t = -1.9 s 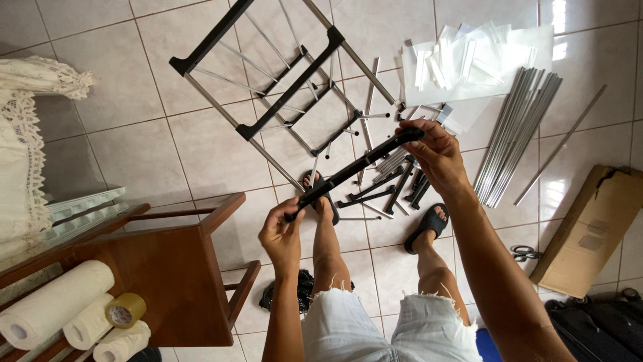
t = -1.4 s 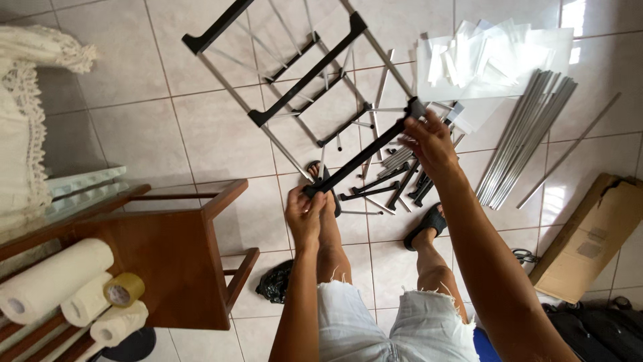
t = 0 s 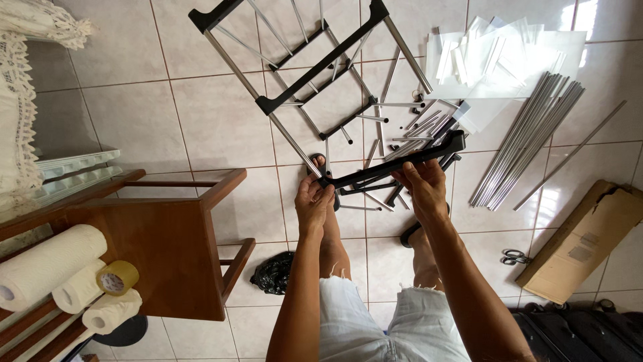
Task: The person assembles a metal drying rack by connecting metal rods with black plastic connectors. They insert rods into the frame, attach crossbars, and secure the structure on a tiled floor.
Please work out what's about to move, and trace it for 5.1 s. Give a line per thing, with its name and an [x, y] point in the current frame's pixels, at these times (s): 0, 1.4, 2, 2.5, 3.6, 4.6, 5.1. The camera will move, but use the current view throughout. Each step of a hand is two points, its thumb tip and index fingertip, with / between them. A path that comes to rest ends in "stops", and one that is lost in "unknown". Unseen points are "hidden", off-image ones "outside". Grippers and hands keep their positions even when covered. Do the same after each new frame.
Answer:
metal drying rack frame: [316, 72] [317, 61] [320, 57] [324, 58] [334, 92] [334, 97] [339, 80]
black plastic crossbar: [394, 165] [396, 147] [404, 143] [419, 104] [415, 155] [441, 136] [435, 130]
left hand: [333, 186]/[321, 174] [299, 130]/[313, 131] [298, 126]/[308, 133] [292, 118]/[308, 123] [315, 164]/[330, 171] [426, 66]/[425, 73] [433, 59]/[437, 68]
right hand: [406, 163]/[408, 156] [350, 173]/[356, 163] [347, 176]/[353, 162] [355, 158]/[361, 155] [363, 194]/[370, 187] [478, 87]/[463, 95] [466, 91]/[456, 93]

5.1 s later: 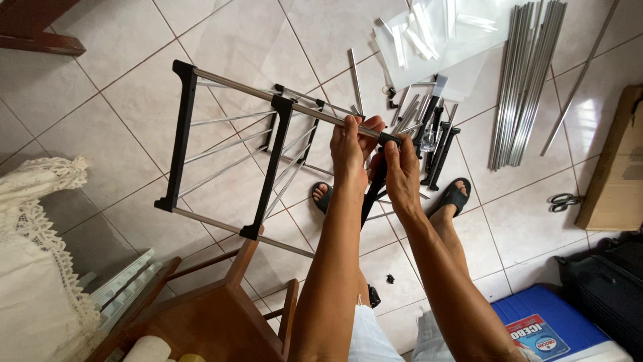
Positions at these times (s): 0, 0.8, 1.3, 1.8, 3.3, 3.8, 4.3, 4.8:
metal drying rack frame: [273, 161] [263, 182] [252, 189] [222, 193] outside outside [253, 342] [244, 333]
black plastic crossbar: [374, 189] [358, 207] [345, 223] [314, 233] outside outside outside outside
left hand: [348, 119]/[358, 122] [283, 127]/[298, 142] [263, 152]/[281, 171] [239, 166]/[252, 187] outside outside outside outside
right hand: [389, 143]/[384, 143] [365, 156]/[363, 163] [346, 175]/[345, 179] [308, 193]/[317, 187] outside outside outside outside

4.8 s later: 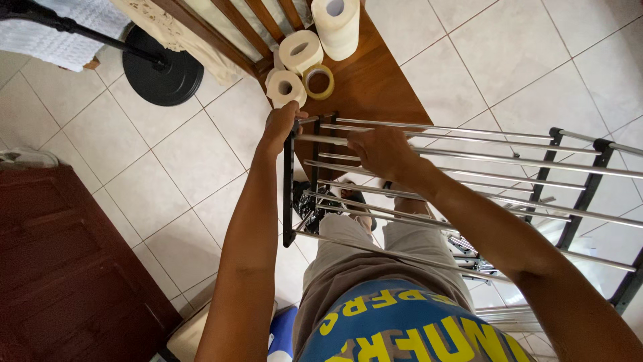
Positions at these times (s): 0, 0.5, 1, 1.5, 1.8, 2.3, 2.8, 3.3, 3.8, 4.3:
metal drying rack frame: [457, 196] [446, 199] [431, 214] [424, 216] [423, 216] [424, 211] [423, 200] [429, 183] [424, 192] [425, 190]
black plastic crossbar: [288, 183] [288, 170] [292, 166] [290, 165] [290, 161] [287, 169] [281, 158] [297, 158] [292, 162] [293, 165]
left hand: [295, 106]/[304, 117] [307, 98]/[312, 108] [313, 101]/[318, 109] [314, 103]/[318, 115] [316, 99]/[319, 110] [317, 91]/[323, 107] [316, 79]/[321, 103] [322, 95]/[312, 103] [320, 104]/[310, 111] [316, 102]/[307, 111]
right hand: [349, 145]/[356, 145] [356, 133]/[358, 135] [353, 141]/[354, 140] [352, 142]/[354, 144] [353, 136]/[354, 138] [356, 145]/[357, 144] [327, 157]/[329, 130] [342, 157]/[335, 141] [339, 159]/[332, 143] [334, 155]/[333, 153]

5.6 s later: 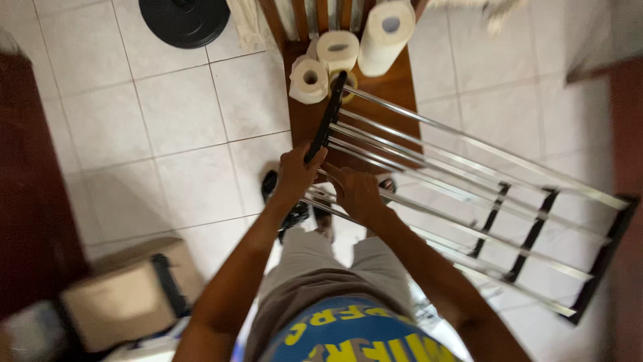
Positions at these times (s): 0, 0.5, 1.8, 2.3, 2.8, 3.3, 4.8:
metal drying rack frame: [462, 196] [466, 270] [470, 281] [474, 280] [473, 273] [481, 264] [467, 272]
black plastic crossbar: [323, 131] [362, 145] [378, 142] [376, 139] [376, 136] [380, 126] [376, 131]
left hand: [325, 151]/[318, 153] [354, 151]/[366, 157] [370, 138]/[371, 159] [366, 135]/[372, 155] [366, 133]/[373, 153] [369, 126]/[375, 141] [369, 149]/[374, 116]
right hand: [333, 182]/[324, 163] [342, 191]/[349, 179] [361, 179]/[361, 159] [362, 178]/[363, 164] [360, 173]/[362, 171] [356, 168]/[360, 164] [394, 148]/[389, 102]

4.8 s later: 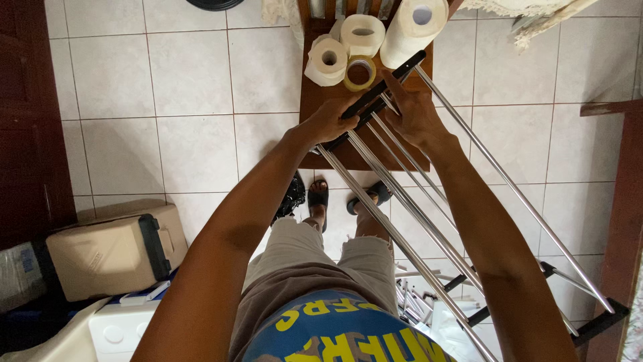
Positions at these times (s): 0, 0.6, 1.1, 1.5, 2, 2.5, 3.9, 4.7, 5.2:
metal drying rack frame: [452, 221] [448, 217] [448, 215] [453, 217] [448, 219] [453, 212] [472, 215] stops
black plastic crossbar: [366, 102] [368, 99] [368, 95] [374, 95] [375, 96] [380, 95] [370, 104] [367, 106] [363, 105]
left hand: [360, 118]/[364, 88] [360, 116]/[365, 92] [357, 116]/[366, 86] [357, 118]/[366, 89] [357, 119]/[367, 92] [365, 118]/[376, 84] [355, 108]/[362, 110] [355, 115]/[361, 101] [351, 116]/[356, 98]
right hand: [386, 114]/[386, 69] [384, 108]/[382, 64] [384, 105]/[390, 59] [391, 106]/[395, 59] [382, 108]/[393, 64] [388, 110]/[395, 63] [361, 145]/[362, 133] [332, 181]/[346, 156] [334, 176]/[333, 152]

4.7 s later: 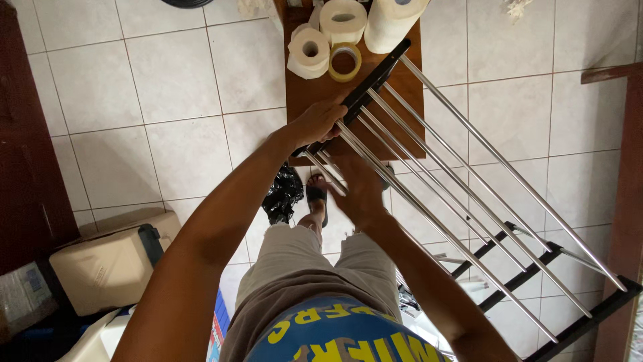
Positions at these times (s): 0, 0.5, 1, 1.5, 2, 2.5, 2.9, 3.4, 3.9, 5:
metal drying rack frame: [472, 206] [472, 208] [467, 204] [466, 207] [465, 217] [449, 198] [462, 201] [516, 251] outside outside
black plastic crossbar: [355, 98] [351, 97] [351, 95] [351, 98] [355, 106] [339, 100] [335, 103] [436, 120] outside [632, 225]
left hand: [342, 109]/[348, 92] [339, 110]/[344, 90] [341, 104]/[342, 114] [341, 108]/[340, 119] [350, 114]/[356, 101] [333, 107]/[341, 90] [315, 107]/[332, 112] [407, 137]/[412, 144] outside [584, 205]/[600, 201]
right hand: [320, 183]/[331, 156] [325, 176]/[321, 152] [326, 172]/[322, 149] [325, 177]/[321, 154] [325, 186]/[323, 166] [327, 183]/[319, 165] [325, 182]/[320, 165] [393, 205]/[393, 178] [584, 228]/[600, 221] [534, 206]/[530, 199]

